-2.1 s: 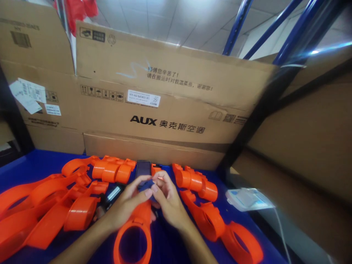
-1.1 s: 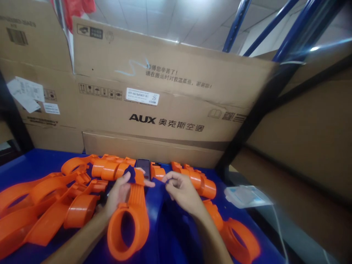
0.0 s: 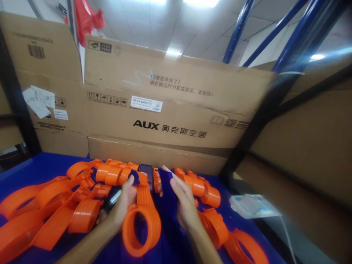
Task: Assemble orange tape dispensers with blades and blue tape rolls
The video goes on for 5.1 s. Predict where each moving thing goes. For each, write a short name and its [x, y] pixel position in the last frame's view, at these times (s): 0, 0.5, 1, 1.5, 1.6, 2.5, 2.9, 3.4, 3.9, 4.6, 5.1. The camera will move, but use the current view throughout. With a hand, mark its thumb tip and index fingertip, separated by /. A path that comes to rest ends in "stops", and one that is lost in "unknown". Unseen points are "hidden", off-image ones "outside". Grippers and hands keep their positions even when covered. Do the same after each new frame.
orange tape dispenser: [142, 220] [152, 192] [153, 193] [149, 183] [150, 182] [155, 192] [148, 220] [150, 177] [162, 180] [175, 183] [175, 183]
blue plastic side plate: [167, 189] [166, 191] [165, 190] [158, 193] [159, 193] [168, 189] [152, 189] [141, 163] hidden hidden hidden
left hand: [137, 176]/[155, 179] [146, 189]/[143, 170] [148, 192]/[145, 170] [148, 189]/[145, 170] [149, 188]/[145, 171] [133, 183]/[140, 169] [137, 184]/[139, 178] [127, 166]/[134, 167] [128, 169]/[134, 168] [131, 171]/[136, 173] [131, 172]/[137, 174]
right hand: [169, 178]/[163, 167] [160, 194]/[159, 174] [158, 195]/[158, 173] [152, 200]/[159, 174] [152, 199]/[158, 174] [161, 197]/[160, 175] [167, 185]/[154, 193] [158, 192]/[163, 176] unknown

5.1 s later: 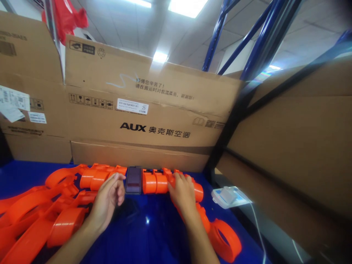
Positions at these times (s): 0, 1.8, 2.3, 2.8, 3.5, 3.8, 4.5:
orange tape dispenser: hidden hidden [113, 193] [126, 216] [129, 221] stops
small metal blade: hidden hidden [147, 213] [152, 178] [154, 175] [153, 177] [151, 178]
right hand: [171, 181]/[173, 177] [150, 220]/[144, 216] [156, 208]/[153, 210] [158, 176]/[157, 178] [161, 174]/[159, 176] [160, 174]/[158, 177] [156, 176]/[154, 179]

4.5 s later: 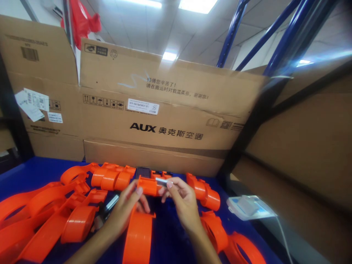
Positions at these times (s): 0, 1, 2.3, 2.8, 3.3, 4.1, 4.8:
orange tape dispenser: [140, 227] [137, 221] [118, 198] [124, 203] [129, 208] [145, 233] [136, 230]
small metal blade: [162, 182] [153, 177] [123, 162] [129, 165] [135, 168] hidden hidden
black plastic blade cover: hidden hidden hidden hidden [158, 181] [150, 187] [141, 183]
left hand: [144, 185]/[146, 190] [140, 181]/[139, 189] [118, 165]/[121, 183] unknown
right hand: [168, 181]/[165, 183] [166, 181]/[162, 185] [145, 202]/[140, 207] [139, 214]/[137, 219] [160, 185]/[161, 178] [155, 193]/[153, 180] [166, 217]/[168, 208]

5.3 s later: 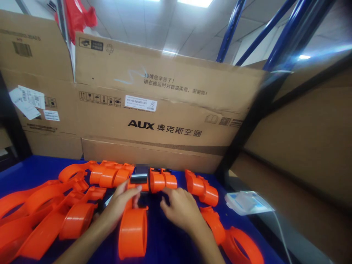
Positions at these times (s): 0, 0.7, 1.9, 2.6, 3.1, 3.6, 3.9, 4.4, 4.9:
orange tape dispenser: [134, 224] [137, 226] [137, 226] [137, 227] [137, 230] [139, 234] [137, 239] [123, 219] [124, 216]
blue plastic side plate: hidden [161, 182] [156, 198] [158, 198] [157, 196] [154, 197] [149, 200] [111, 173] [114, 173]
left hand: [141, 185]/[138, 189] [145, 186]/[143, 179] [145, 187]/[144, 183] [146, 189]/[145, 182] [146, 188]/[142, 173] [154, 209]/[154, 180] [150, 202]/[154, 184] [115, 173]/[140, 177] [118, 172]/[136, 178]
right hand: [165, 197]/[163, 195] [161, 181]/[164, 171] [155, 195]/[151, 194] [156, 195]/[154, 198] [161, 193]/[161, 191] [159, 189]/[151, 181] [153, 196]/[152, 189] [148, 208]/[150, 203] [156, 219]/[146, 213]

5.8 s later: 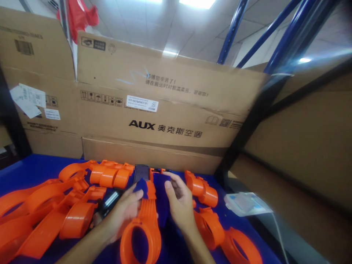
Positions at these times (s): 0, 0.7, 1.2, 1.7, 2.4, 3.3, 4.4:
orange tape dispenser: [142, 235] [148, 205] [150, 197] [147, 191] [145, 183] [151, 217] [185, 178]
blue plastic side plate: [141, 188] [131, 183] [137, 190] hidden hidden hidden hidden
blue plastic side plate: [162, 192] [159, 191] [160, 189] [161, 192] [152, 195] [150, 187] hidden
left hand: [144, 192]/[149, 180] [132, 183]/[131, 169] [140, 190]/[133, 169] [139, 195]/[136, 170] [141, 186]/[135, 174] [138, 187]/[140, 177] [127, 175]/[130, 184]
right hand: [166, 179]/[163, 173] [156, 196]/[154, 180] [155, 194]/[154, 177] [151, 201]/[157, 175] [147, 201]/[152, 177] [166, 189]/[153, 188] [184, 174]/[190, 178]

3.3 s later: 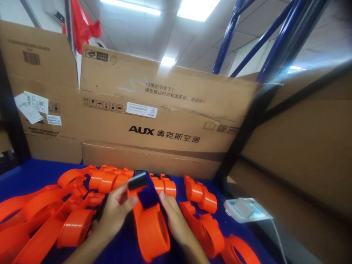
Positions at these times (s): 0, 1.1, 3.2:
orange tape dispenser: [150, 224] [184, 184] [182, 191]
left hand: [137, 193]/[139, 182] [126, 180]/[129, 189] unknown
right hand: [164, 194]/[152, 193] [182, 179]/[188, 184] [154, 206]/[153, 210]

